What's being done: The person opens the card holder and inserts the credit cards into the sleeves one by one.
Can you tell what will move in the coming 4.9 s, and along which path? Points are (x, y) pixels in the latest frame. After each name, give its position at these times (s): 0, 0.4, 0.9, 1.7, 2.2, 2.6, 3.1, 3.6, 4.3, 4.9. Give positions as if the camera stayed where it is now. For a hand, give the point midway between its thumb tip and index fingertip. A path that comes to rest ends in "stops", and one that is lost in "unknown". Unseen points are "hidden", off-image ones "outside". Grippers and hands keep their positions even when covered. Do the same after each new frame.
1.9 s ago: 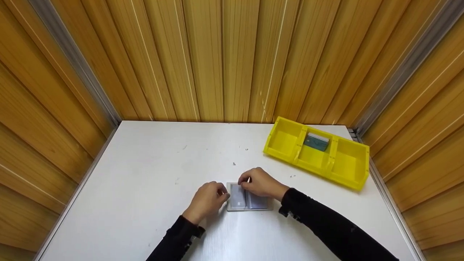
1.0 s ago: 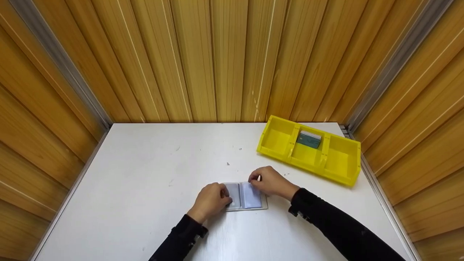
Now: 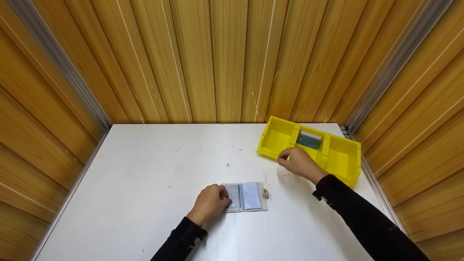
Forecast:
teal credit card: (309, 141) (309, 141) (309, 141) (307, 141) (307, 141) (308, 141) (308, 139) (309, 135) (292, 136) (259, 161)
right hand: (281, 163) (301, 148) (317, 143) (324, 142) (326, 140) (325, 140) (324, 138) (323, 139) (307, 139) (272, 163)

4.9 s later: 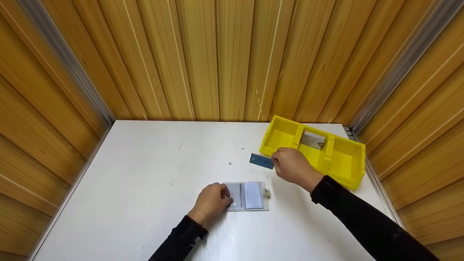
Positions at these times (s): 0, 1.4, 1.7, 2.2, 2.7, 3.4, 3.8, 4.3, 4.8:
teal credit card: (262, 161) (252, 187) (251, 189) (249, 190) (246, 192) (241, 193) (240, 194) (238, 194) (236, 194)
right hand: (275, 163) (269, 191) (267, 194) (265, 196) (263, 199) (260, 202) (258, 203) (256, 204) (253, 203)

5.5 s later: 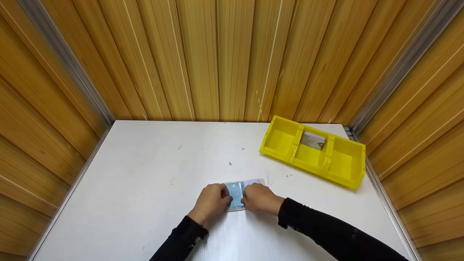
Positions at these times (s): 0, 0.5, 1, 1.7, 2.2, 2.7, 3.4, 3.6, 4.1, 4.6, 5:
right hand: (250, 205) (254, 192) (261, 182) (260, 185) (261, 185) (262, 185) (262, 185) (262, 184) (263, 185) (260, 184) (255, 183)

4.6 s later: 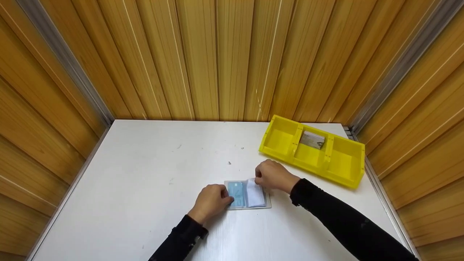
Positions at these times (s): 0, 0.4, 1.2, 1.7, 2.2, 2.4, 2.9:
right hand: (260, 184) (255, 182) (243, 182) (237, 184) (236, 188) (237, 189) (246, 187)

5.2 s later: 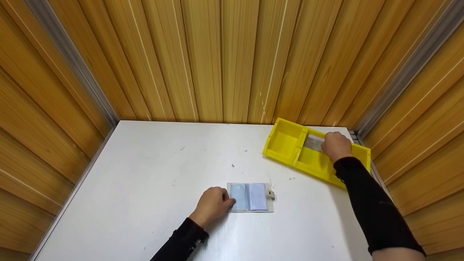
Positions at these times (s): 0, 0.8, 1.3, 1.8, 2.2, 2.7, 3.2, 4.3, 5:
silver-gray credit card: (315, 144) (315, 143) (316, 143) (317, 141) (320, 135) (301, 136) (273, 152) (256, 190) (256, 190)
right hand: (329, 147) (331, 147) (332, 146) (332, 146) (335, 142) (315, 142) (288, 159) (273, 193) (273, 195)

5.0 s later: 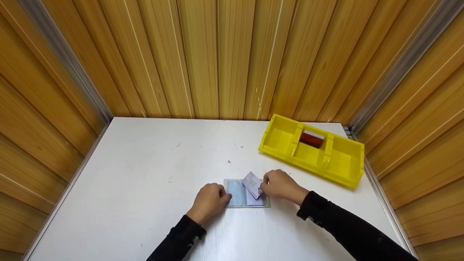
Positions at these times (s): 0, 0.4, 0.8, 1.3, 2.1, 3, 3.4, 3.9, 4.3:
silver-gray credit card: (253, 186) (251, 187) (249, 188) (246, 189) (240, 190) (236, 191) stops
right hand: (269, 191) (267, 193) (266, 195) (262, 198) (256, 200) (251, 201) (250, 201) (248, 201) (253, 194)

